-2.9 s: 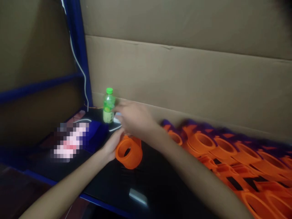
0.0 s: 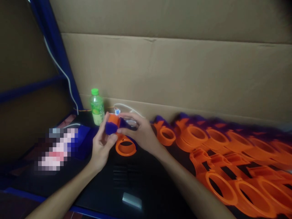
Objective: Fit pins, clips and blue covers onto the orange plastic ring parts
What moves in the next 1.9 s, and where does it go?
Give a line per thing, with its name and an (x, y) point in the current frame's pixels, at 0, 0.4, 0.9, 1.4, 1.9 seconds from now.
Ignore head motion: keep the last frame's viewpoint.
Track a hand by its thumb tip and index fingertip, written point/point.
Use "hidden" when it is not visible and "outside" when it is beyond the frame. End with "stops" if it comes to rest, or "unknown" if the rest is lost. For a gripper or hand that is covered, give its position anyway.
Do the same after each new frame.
orange plastic ring part: (123, 141) (122, 141) (121, 142) (123, 137) (165, 132)
blue plastic cover: (116, 128) (117, 129) (120, 133) (112, 125) (162, 114)
left hand: (116, 131)/(107, 115) (116, 130)/(106, 113) (118, 135)/(112, 115) (113, 125)/(110, 121) (120, 130)/(122, 123)
right hand: (117, 129)/(118, 116) (121, 121)/(118, 115) (123, 124)/(124, 123) (123, 145)/(120, 118) (162, 123)/(169, 115)

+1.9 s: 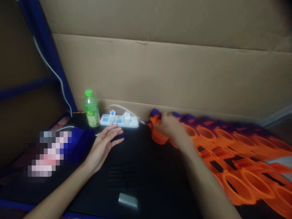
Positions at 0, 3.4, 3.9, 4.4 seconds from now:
orange plastic ring part: (158, 131) (166, 128) stops
orange plastic ring part: hidden hidden (133, 164) (114, 158)
left hand: (116, 130)/(118, 124) (125, 141)/(130, 134) (122, 146)/(131, 131) (111, 129)/(125, 135)

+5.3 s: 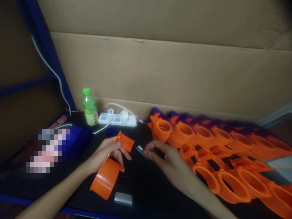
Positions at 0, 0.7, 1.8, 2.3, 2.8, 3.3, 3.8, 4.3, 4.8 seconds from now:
orange plastic ring part: (110, 169) (111, 173) (110, 181) (102, 161) (107, 156) (114, 166) (106, 156) (108, 157) (110, 160)
thin metal clip: (141, 150) (141, 150) (126, 141) hidden hidden hidden hidden hidden hidden
black pin: hidden hidden hidden hidden (134, 144) (118, 133) (111, 126) (113, 128) (114, 130)
small blue clip: (112, 131) (112, 131) (112, 131) hidden hidden hidden (121, 131) (126, 126) (122, 131)
left hand: (121, 141)/(127, 145) (123, 145)/(130, 149) (125, 147)/(126, 157) (112, 129)/(113, 143) (110, 126)/(116, 131) (121, 136)/(122, 136) (108, 125)/(114, 131) (111, 127)/(113, 128) (112, 129)/(115, 133)
right hand: (145, 148)/(146, 154) (144, 147)/(147, 154) (129, 141)/(131, 144) (128, 142)/(129, 146) (133, 148)/(133, 143) (124, 136)/(121, 134) (126, 133)/(121, 128) (128, 131)/(128, 129) (125, 134)/(123, 132)

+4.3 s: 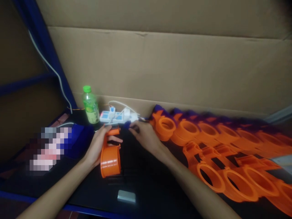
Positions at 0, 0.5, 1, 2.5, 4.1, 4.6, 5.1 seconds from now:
orange plastic ring part: (110, 156) (112, 158) (113, 162) (117, 159) hidden hidden (119, 144)
small blue clip: (128, 125) (124, 130) (122, 132) (114, 129) hidden hidden (105, 124)
blue plastic cover: hidden hidden hidden hidden hidden (76, 133) (93, 131)
left hand: (113, 126)/(115, 127) (114, 128)/(117, 131) (115, 129)/(119, 135) (110, 124)/(119, 125) unknown
right hand: (131, 129)/(130, 127) (127, 133)/(125, 131) (126, 136)/(120, 128) (128, 135)/(116, 132) (70, 123)/(70, 126) (74, 126)/(78, 122) unknown

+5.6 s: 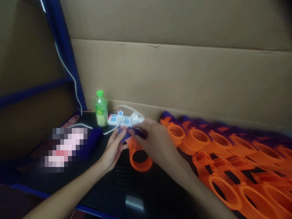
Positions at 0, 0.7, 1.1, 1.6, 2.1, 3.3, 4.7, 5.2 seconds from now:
orange plastic ring part: (139, 156) (139, 153) (137, 153) (134, 155) (137, 155) hidden outside hidden
blue plastic cover: (130, 133) (128, 134) (127, 137) (129, 144) (127, 142) hidden outside outside
left hand: (125, 130)/(127, 129) (120, 128)/(123, 127) (125, 133)/(124, 125) (122, 143)/(121, 121) (123, 139)/(122, 121) (116, 127)/(123, 129) (120, 130)/(127, 134) (121, 130)/(128, 134)
right hand: (133, 130)/(132, 127) (130, 137)/(124, 125) (131, 134)/(127, 127) (131, 133)/(130, 129) (133, 129)/(130, 131) unknown

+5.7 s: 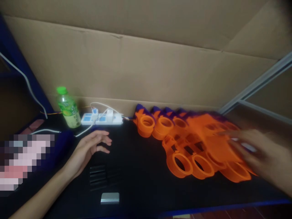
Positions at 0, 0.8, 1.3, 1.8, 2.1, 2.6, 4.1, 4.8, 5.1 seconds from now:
orange plastic ring part: (214, 140) (91, 157) (92, 159) (92, 169) (91, 171) (91, 179) (96, 164) (89, 161) (84, 154)
thin metal clip: hidden (108, 197) (110, 197) (124, 144) (123, 143) (123, 146) (101, 127) hidden hidden
black pin: hidden hidden hidden hidden hidden hidden (118, 133) (93, 126) hidden
left hand: (101, 136)/(109, 132) (91, 127)/(96, 129) (94, 128)/(98, 132) (101, 135)/(107, 132) (104, 139)/(110, 133) (107, 145)/(113, 142) (103, 137)/(102, 132) (89, 126)/(92, 130) (78, 120)/(85, 125)
right hand: (216, 141)/(210, 136) (117, 204)/(111, 196) (119, 202)/(116, 203) (128, 145)/(129, 148) (126, 144)/(128, 147) (129, 144)/(128, 148) (116, 137)/(118, 132) (102, 127)/(97, 124) (99, 142)/(97, 139)

